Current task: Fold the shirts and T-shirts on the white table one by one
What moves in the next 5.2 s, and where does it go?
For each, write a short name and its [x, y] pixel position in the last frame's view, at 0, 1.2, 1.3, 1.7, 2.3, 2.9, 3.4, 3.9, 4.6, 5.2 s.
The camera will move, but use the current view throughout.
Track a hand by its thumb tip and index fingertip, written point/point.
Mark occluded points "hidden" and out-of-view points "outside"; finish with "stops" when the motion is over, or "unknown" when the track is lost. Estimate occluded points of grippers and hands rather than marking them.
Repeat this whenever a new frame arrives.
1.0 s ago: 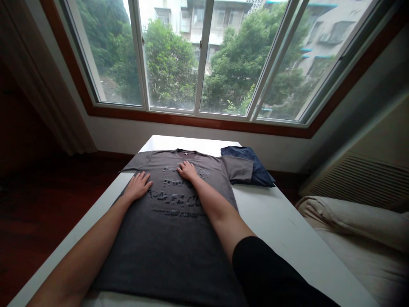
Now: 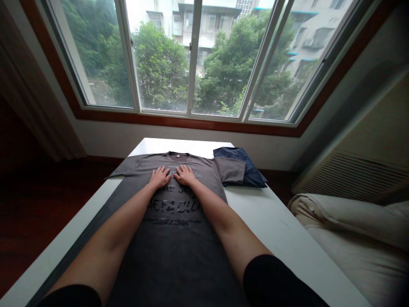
left hand: [171, 175]/[170, 169] [149, 182]/[149, 175] [145, 183]/[145, 176] [169, 202]/[172, 189] [165, 192]/[165, 181] [143, 178]/[140, 172] [165, 177]/[164, 170] [146, 174]/[142, 169] [148, 198]/[149, 187] [168, 246]/[178, 222]
right hand: [174, 174]/[177, 167] [201, 177]/[203, 171] [203, 177]/[206, 170] [183, 202]/[183, 188] [179, 197]/[180, 184] [196, 193]/[198, 182] [180, 185]/[182, 175] [200, 175]/[202, 170] [199, 197]/[199, 187] [191, 239]/[186, 217]

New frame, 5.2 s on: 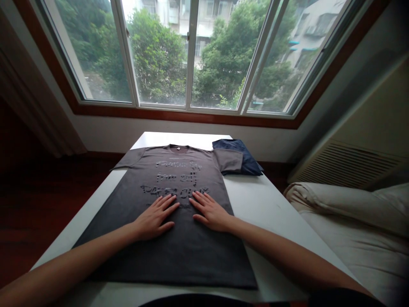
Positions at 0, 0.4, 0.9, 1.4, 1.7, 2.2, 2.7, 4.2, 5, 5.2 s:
left hand: [174, 225]/[181, 205] [178, 231]/[188, 210] [230, 277]/[242, 249] [233, 280]/[246, 254] stops
right hand: [194, 219]/[189, 201] [237, 176]/[237, 170] unknown

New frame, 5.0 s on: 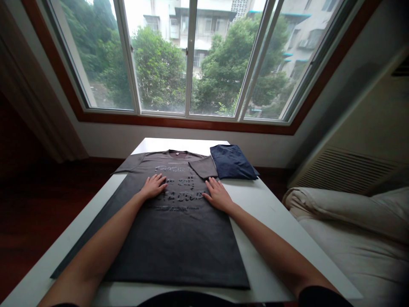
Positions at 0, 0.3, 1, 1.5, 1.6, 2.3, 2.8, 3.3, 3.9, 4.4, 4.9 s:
left hand: [165, 184]/[165, 178] [157, 181]/[156, 175] stops
right hand: [202, 194]/[205, 182] [204, 192]/[207, 182] [195, 200]/[195, 188] [201, 193]/[203, 184] [199, 196]/[200, 185] [198, 197]/[199, 183] [199, 195]/[203, 182] [202, 192]/[205, 181] [201, 194]/[201, 184] [203, 192]/[205, 182] [205, 190]/[207, 181]

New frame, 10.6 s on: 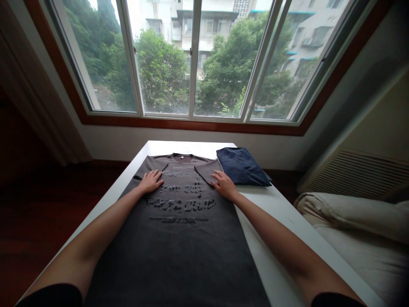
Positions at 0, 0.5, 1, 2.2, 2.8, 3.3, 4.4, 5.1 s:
dark grey printed T-shirt: [177, 217] [177, 217] [178, 215] [168, 210] [163, 214] [164, 217] [154, 216] [153, 217]
left hand: [163, 181]/[163, 173] [216, 244]/[223, 236] unknown
right hand: [212, 183]/[210, 177] [214, 170]/[214, 167] [213, 165]/[214, 158] [189, 146]/[189, 146] [179, 168]/[179, 164] [165, 172]/[164, 167] [158, 160]/[161, 157] [156, 166]/[157, 165]

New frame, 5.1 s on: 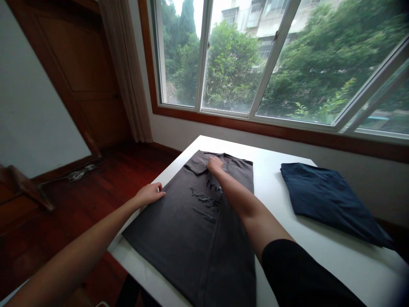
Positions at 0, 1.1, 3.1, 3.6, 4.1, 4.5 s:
dark grey printed T-shirt: [201, 213] [196, 213] [216, 222] [212, 218] [214, 210] [216, 212]
left hand: [165, 194]/[162, 193] [151, 209]/[147, 207] [194, 268]/[193, 268] [193, 257]/[188, 258] [198, 238]/[197, 240] [200, 250]/[199, 253]
right hand: [209, 163]/[209, 162] [197, 164]/[199, 166] unknown

